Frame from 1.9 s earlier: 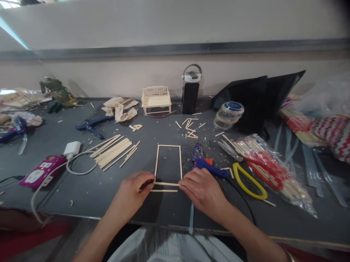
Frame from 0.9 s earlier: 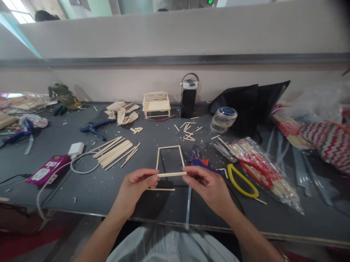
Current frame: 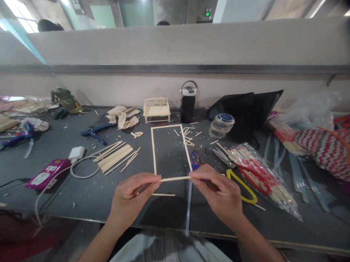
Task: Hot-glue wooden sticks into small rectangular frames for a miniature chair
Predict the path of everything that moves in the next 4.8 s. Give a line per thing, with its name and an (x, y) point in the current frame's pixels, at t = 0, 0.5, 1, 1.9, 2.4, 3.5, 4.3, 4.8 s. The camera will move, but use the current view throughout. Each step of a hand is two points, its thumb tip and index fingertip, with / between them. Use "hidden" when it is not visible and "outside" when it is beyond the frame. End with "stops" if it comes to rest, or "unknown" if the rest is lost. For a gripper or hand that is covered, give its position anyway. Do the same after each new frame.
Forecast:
rectangular wooden stick frame: (171, 152) (169, 154) (164, 167) (162, 170) stops
short wooden stick: hidden hidden hidden hidden hidden hidden (165, 161) (149, 135)
left hand: (157, 185)/(161, 180) (154, 187)/(158, 184) (149, 185)/(153, 178) (149, 187)/(156, 185) (149, 187)/(154, 189) (123, 170)/(124, 171) (156, 163)/(162, 161) (144, 139)/(144, 139)
right hand: (193, 179)/(190, 179) (193, 183)/(187, 178) (178, 185)/(173, 187) (176, 187)/(171, 189) (176, 188)/(172, 191) (168, 182)/(165, 184) (178, 163)/(174, 161) (210, 174)/(206, 162)

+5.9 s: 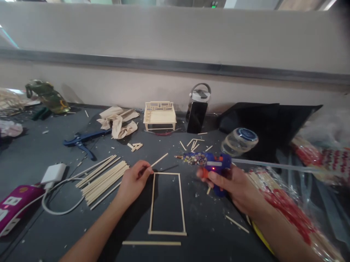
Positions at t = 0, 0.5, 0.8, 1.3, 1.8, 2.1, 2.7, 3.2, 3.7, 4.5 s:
short wooden stick: (158, 161) (159, 160) (158, 161) (146, 152) (147, 153) (148, 153) (149, 153) stops
blue hot glue gun: (214, 165) (183, 169) (181, 171) (180, 172) (179, 172) (179, 172) (179, 172) (181, 172) (183, 172) (185, 172)
left hand: (152, 168)/(152, 171) (152, 168)/(153, 170) (152, 168)/(153, 170) (140, 162)/(141, 163) (141, 163)/(142, 164) (143, 162)/(144, 164) stops
right hand: (207, 172)/(201, 170) (181, 174)/(181, 160) (179, 177)/(178, 162) (178, 177)/(177, 162) (177, 177)/(177, 163) (178, 178)/(177, 163) (178, 178)/(177, 163) (179, 177)/(177, 163) (181, 177)/(180, 164) (183, 177)/(182, 165)

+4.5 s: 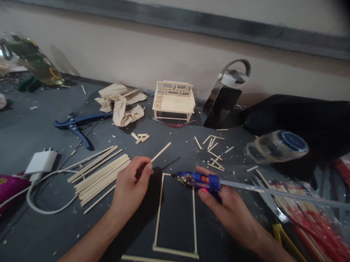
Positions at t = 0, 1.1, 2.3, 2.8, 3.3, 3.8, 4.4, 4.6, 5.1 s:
short wooden stick: (159, 154) (160, 154) (160, 154) (160, 154) (165, 159) (174, 168) (180, 171) (182, 176) (180, 178)
blue hot glue gun: (203, 181) (216, 185) (232, 190) (232, 191) (270, 207) (242, 217) (227, 207) (233, 211) (230, 209)
left hand: (152, 165)/(153, 166) (152, 165)/(152, 165) (153, 165)/(152, 166) (152, 165)/(152, 165) (153, 166)/(155, 165) (160, 171)/(163, 170) (165, 171)/(168, 172) (166, 173)/(169, 173) (166, 176)/(169, 175)
right hand: (202, 188)/(197, 169) (214, 192)/(209, 171) (228, 198)/(223, 181) (229, 198)/(222, 181) (265, 219)/(251, 181) (261, 229)/(249, 192) (236, 221)/(232, 190) (233, 217)/(232, 187) (196, 180)/(194, 183)

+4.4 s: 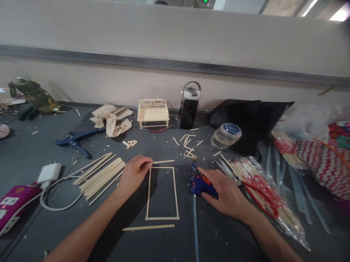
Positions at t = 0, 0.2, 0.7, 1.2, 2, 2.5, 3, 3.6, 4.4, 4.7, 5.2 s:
short wooden stick: (162, 162) (163, 165) (162, 167) (156, 158) (156, 158) (154, 157) (158, 161) (162, 166) stops
blue hot glue gun: (200, 183) (200, 182) (199, 182) (199, 183) (264, 139) (238, 129) (237, 129) stops
left hand: (151, 163)/(153, 164) (151, 164)/(154, 165) (152, 167)/(154, 167) (146, 161)/(147, 161) (145, 162)/(147, 161) (144, 160)/(146, 160) (147, 163)/(149, 163) (150, 166)/(153, 167) (147, 167)/(151, 169) stops
right hand: (204, 190)/(198, 168) (197, 183)/(194, 164) (173, 166)/(173, 169) (204, 193)/(203, 177) (279, 144)/(265, 149) (242, 129)/(238, 128) (251, 129)/(258, 124) (174, 165)/(172, 166) stops

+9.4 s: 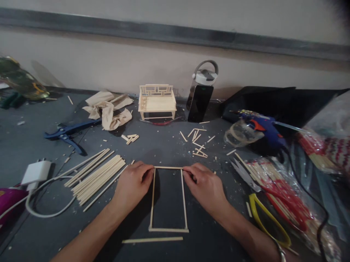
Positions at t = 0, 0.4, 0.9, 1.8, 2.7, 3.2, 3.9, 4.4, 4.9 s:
right hand: (187, 171)/(183, 171) (187, 170)/(183, 171) (186, 169)/(182, 171) (187, 169)/(184, 172) (185, 168)/(182, 169) (185, 168)/(182, 170) (185, 168)/(182, 171) (186, 168)/(181, 168) (189, 168)/(182, 163)

